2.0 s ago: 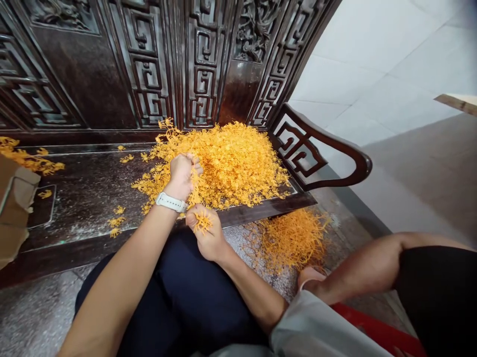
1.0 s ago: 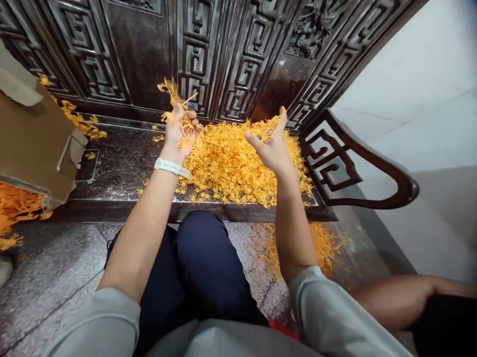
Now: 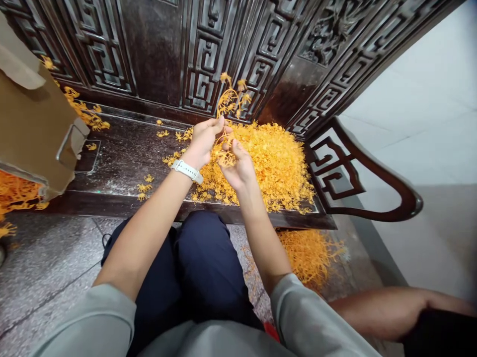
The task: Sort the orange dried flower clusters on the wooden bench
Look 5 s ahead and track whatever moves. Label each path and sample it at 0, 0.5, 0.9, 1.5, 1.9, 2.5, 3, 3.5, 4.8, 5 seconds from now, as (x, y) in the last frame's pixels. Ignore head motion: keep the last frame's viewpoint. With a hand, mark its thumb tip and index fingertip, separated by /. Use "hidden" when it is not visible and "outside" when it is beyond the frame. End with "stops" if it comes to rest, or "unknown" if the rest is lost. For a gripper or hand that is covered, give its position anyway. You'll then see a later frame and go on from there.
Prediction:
orange branching flower sprig: (228, 111) (206, 105) (209, 105) (157, 84) (202, 91) (176, 97) (216, 96) (195, 100) (245, 147) (250, 150)
left hand: (228, 117)/(225, 124) (212, 123)/(211, 119) (217, 122)/(214, 119) (174, 91)/(177, 102) (211, 107)/(211, 118) (184, 93)/(183, 112) (219, 109)/(217, 123) (202, 113)/(199, 119) (245, 144)/(240, 142) (246, 150)/(244, 151)
right hand: (233, 135)/(228, 141) (209, 153)/(212, 173) (218, 173)/(220, 193) (243, 214)/(237, 225) (270, 130)/(265, 125) (233, 192)/(231, 198) (227, 150)/(225, 151) (231, 194)/(220, 200) (264, 145)/(262, 151) (269, 146)/(268, 144)

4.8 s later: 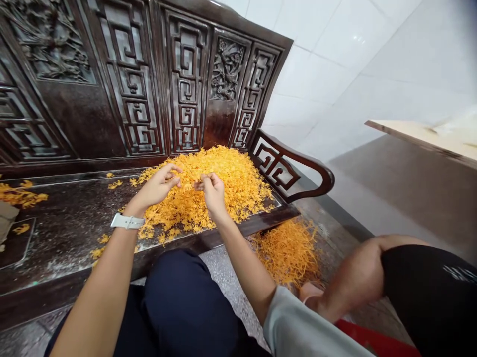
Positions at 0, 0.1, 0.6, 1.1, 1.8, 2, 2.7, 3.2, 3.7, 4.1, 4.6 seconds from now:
orange branching flower sprig: (186, 181) (192, 182) (189, 182) (178, 187) (96, 170) (110, 168) (157, 174) (160, 160) (140, 172) (126, 166) (142, 175)
left hand: (183, 180)/(181, 178) (187, 184)/(188, 185) (190, 175)/(181, 191) (186, 173)/(161, 189) (99, 147)/(118, 172) (120, 148)/(134, 170) (165, 172)/(158, 171) (162, 168)/(159, 172) (157, 169)/(149, 172) (150, 167)/(146, 171) (173, 183)/(164, 188)
right hand: (201, 175)/(203, 180) (205, 175)/(206, 172) (191, 181)/(193, 170) (184, 180)/(187, 194) unknown

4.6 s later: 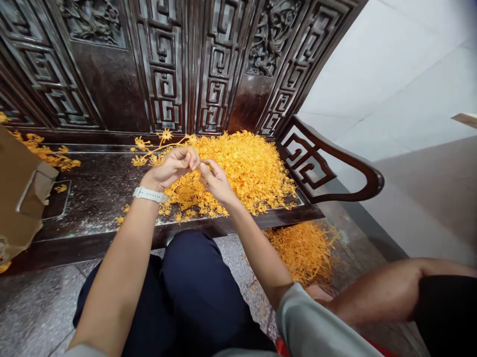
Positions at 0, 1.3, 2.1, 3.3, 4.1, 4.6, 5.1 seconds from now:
orange branching flower sprig: (167, 150) (115, 139) (186, 161) (154, 156) (186, 158) (168, 158) (153, 157)
left hand: (198, 162)/(188, 166) (133, 142)/(130, 142) (187, 155)/(191, 155) (146, 140)/(155, 139) (173, 157)/(185, 157) (162, 155)/(173, 154) (155, 143)/(158, 141)
right hand: (197, 164)/(197, 167) (153, 287)/(162, 291) (207, 153)/(203, 150) (189, 310)/(180, 318) (190, 157)/(193, 163) (190, 177)/(188, 173) (201, 241)/(195, 245)

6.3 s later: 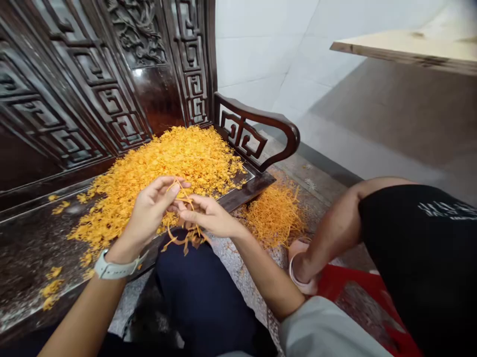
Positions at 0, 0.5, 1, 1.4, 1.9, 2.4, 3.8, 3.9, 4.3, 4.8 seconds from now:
orange branching flower sprig: hidden hidden hidden hidden outside (34, 207) (95, 215) (104, 211) (105, 204) (96, 222)
left hand: (180, 187)/(180, 184) (116, 214)/(111, 208) (98, 212)/(95, 211) (90, 213)/(74, 219) (2, 216)/(38, 221) (50, 209)/(63, 207) (108, 221)/(101, 210) (105, 221)/(102, 215) (107, 225)/(100, 204) (106, 226)/(97, 237)
right hand: (178, 216)/(178, 209) (267, 224)/(259, 223) unknown

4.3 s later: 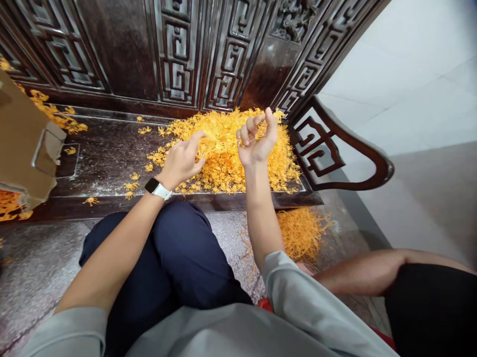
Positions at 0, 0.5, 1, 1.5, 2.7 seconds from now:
orange branching flower sprig: (210, 142) (200, 152) (185, 130) (191, 144) (176, 123)
left hand: (201, 159)/(207, 139) (204, 159)/(195, 164) (201, 157)/(203, 160) (194, 135)/(194, 138) (181, 121)/(179, 131)
right hand: (279, 103)/(251, 119) (289, 92)/(256, 102) (200, 143)/(203, 130) (220, 128)/(221, 132) (232, 145)/(225, 153)

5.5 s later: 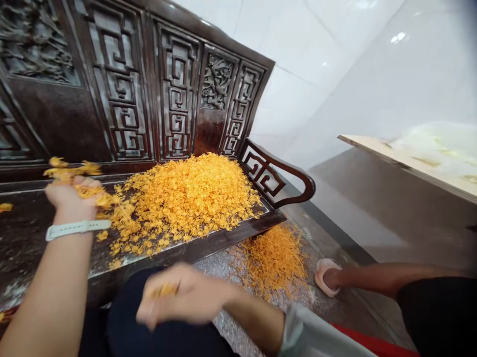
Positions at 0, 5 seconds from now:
left hand: (62, 176)/(62, 185) (244, 181)/(238, 179)
right hand: (150, 297)/(159, 291) (255, 186)/(253, 181)

